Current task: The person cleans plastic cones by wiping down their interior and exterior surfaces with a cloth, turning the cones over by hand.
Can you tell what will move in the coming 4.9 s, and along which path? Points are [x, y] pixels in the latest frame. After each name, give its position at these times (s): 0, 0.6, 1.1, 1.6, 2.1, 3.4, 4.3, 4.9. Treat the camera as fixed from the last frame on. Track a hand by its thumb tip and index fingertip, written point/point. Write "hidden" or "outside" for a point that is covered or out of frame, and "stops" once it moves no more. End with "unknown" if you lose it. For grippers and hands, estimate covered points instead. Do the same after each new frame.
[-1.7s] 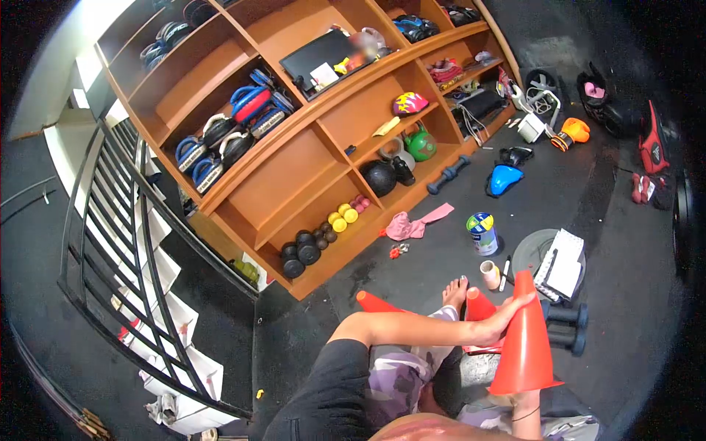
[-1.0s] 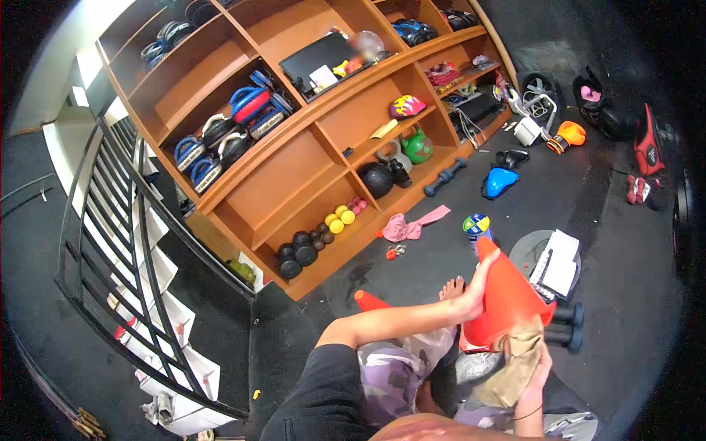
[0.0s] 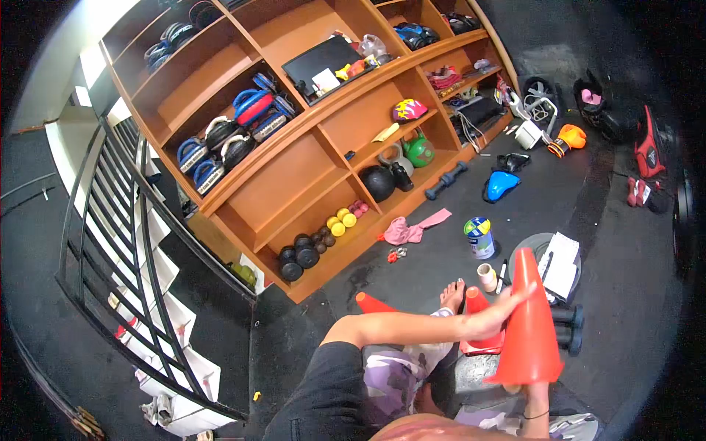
orange plastic cone: [528, 327] [535, 333] [518, 286] [533, 334] [529, 324] [526, 310] [527, 331] [528, 308]
tan cleaning cloth: [514, 387] [519, 390] [528, 365] [511, 390] [509, 397] hidden [501, 396] [516, 377]
left hand: [532, 283]/[539, 293] [533, 303]/[529, 296] [508, 263]/[522, 270] [532, 318]/[530, 307] [527, 305]/[536, 295] [530, 300]/[533, 289] [540, 325]/[531, 295] [532, 293]/[531, 284]
right hand: [540, 352]/[536, 336] [538, 351]/[528, 337] [546, 347]/[541, 329] [520, 338]/[527, 317] [544, 352]/[534, 337] [513, 355]/[519, 340] [506, 365]/[518, 348] [539, 351]/[535, 328]

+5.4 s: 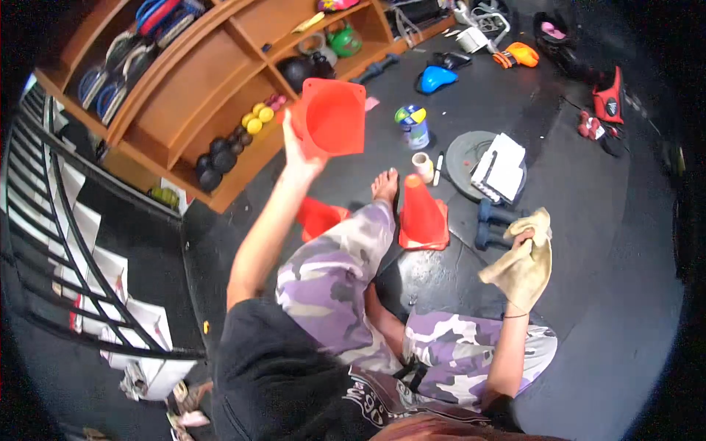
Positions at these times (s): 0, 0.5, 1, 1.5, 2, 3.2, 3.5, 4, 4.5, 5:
orange plastic cone: [330, 118] [249, 187] [285, 205] [305, 208] [318, 204] stops
orange plastic cone: [420, 214] [420, 214] [420, 214] [420, 214] [420, 214] [463, 184] [489, 257] [488, 259] [456, 185] [466, 264]
tan cleaning cloth: [523, 262] [491, 269] [484, 271] [487, 268] [508, 264] [505, 278] [510, 275] [518, 271] [526, 266] [514, 228]
left hand: [290, 109]/[316, 99] [253, 185]/[244, 179] [303, 207]/[274, 203] [321, 211]/[292, 216] [304, 200]/[286, 203] [440, 104]/[452, 127] [509, 176]/[509, 200] [501, 235]/[500, 231] [449, 138]/[475, 160] [494, 219]/[496, 245]
right hand: [533, 244]/[531, 234] [494, 242]/[489, 243] [488, 246]/[484, 248] [488, 250]/[490, 241] [512, 247]/[508, 241] [522, 252]/[512, 233] [503, 277]/[499, 252] [507, 269]/[492, 250] [553, 264]/[536, 242] [511, 240]/[513, 233]

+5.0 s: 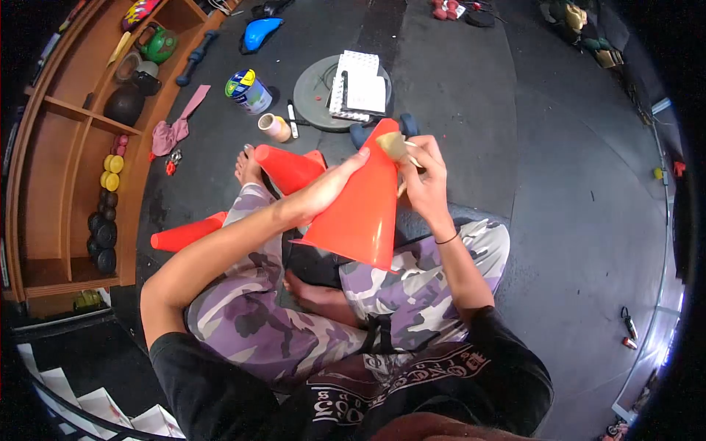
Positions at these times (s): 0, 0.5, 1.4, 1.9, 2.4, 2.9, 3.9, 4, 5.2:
orange plastic cone: [362, 207] [338, 200] [333, 206] [295, 191] hidden hidden [337, 187] [340, 172] [353, 157]
tan cleaning cloth: [394, 148] [398, 167] [390, 187] [418, 161] [305, 240] [327, 212] [311, 173] [300, 167] [202, 237]
left hand: [363, 150]/[383, 174] [355, 152]/[356, 167] [316, 182]/[335, 191] [301, 166]/[325, 169] unknown
right hand: [396, 162]/[396, 153] [386, 164]/[398, 143] [413, 167]/[390, 153] [425, 149]/[429, 129] [316, 267]/[304, 256] [328, 227]/[331, 210] [320, 143]/[319, 116] [307, 138]/[309, 94] [203, 227]/[117, 151]

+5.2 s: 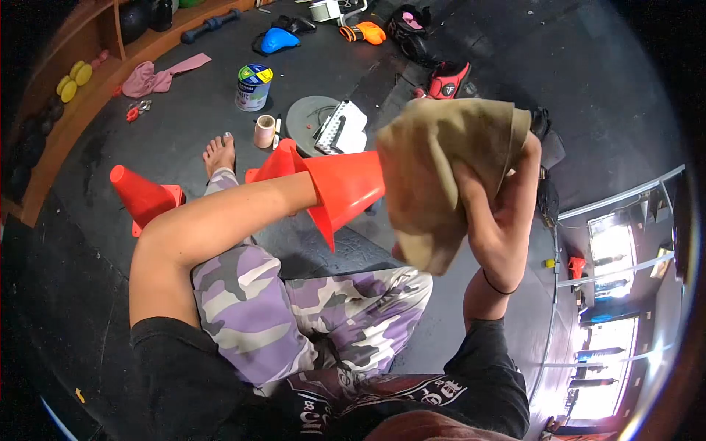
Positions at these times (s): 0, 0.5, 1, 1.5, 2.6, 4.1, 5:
orange plastic cone: [353, 185] [339, 188] [326, 192] [326, 182] [330, 161] [349, 125] [348, 143]
tan cleaning cloth: [439, 174] [356, 176] [375, 175] [377, 193] [364, 179] [342, 201] [315, 105]
left hand: [354, 140]/[380, 133] [360, 154]/[387, 145] [387, 173]/[414, 162] [359, 203]/[390, 192] [373, 168]/[396, 151] [367, 169]/[382, 131] [355, 162]/[376, 124]
right hand: [462, 171]/[494, 119] [396, 132]/[396, 98] [412, 139]/[416, 111] [381, 228]/[376, 146] [374, 192]/[376, 127] [335, 255]/[373, 221] [312, 156]/[330, 120]

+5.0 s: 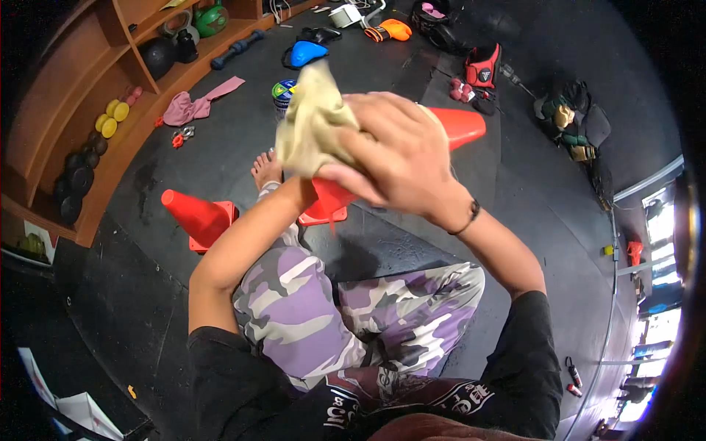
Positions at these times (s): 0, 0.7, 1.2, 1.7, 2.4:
orange plastic cone: [370, 149] [374, 138] [347, 112] hidden hidden
tan cleaning cloth: [318, 123] [316, 123] [404, 150] [368, 180] [401, 163]
left hand: [380, 166]/[392, 126] [392, 171]/[400, 128] [396, 158]/[402, 113] unknown
right hand: [323, 169]/[334, 134] [325, 165]/[347, 138] [411, 183]/[406, 157] [376, 218]/[402, 195] [386, 196]/[386, 163]

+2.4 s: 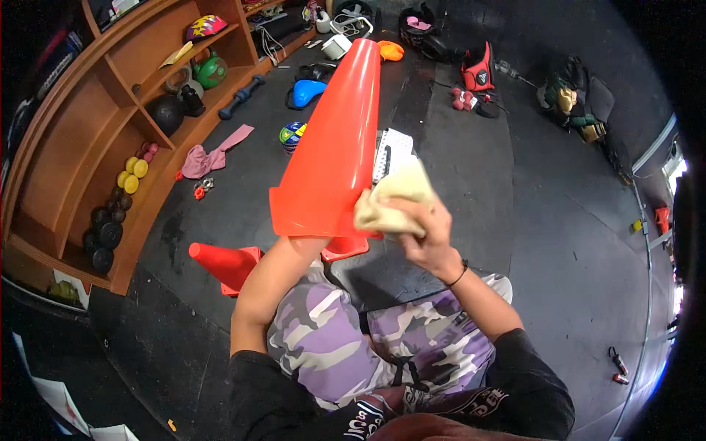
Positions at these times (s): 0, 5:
tan cleaning cloth: [395, 201] [493, 156]
right hand: [386, 232]/[379, 205] [530, 115]/[495, 128]

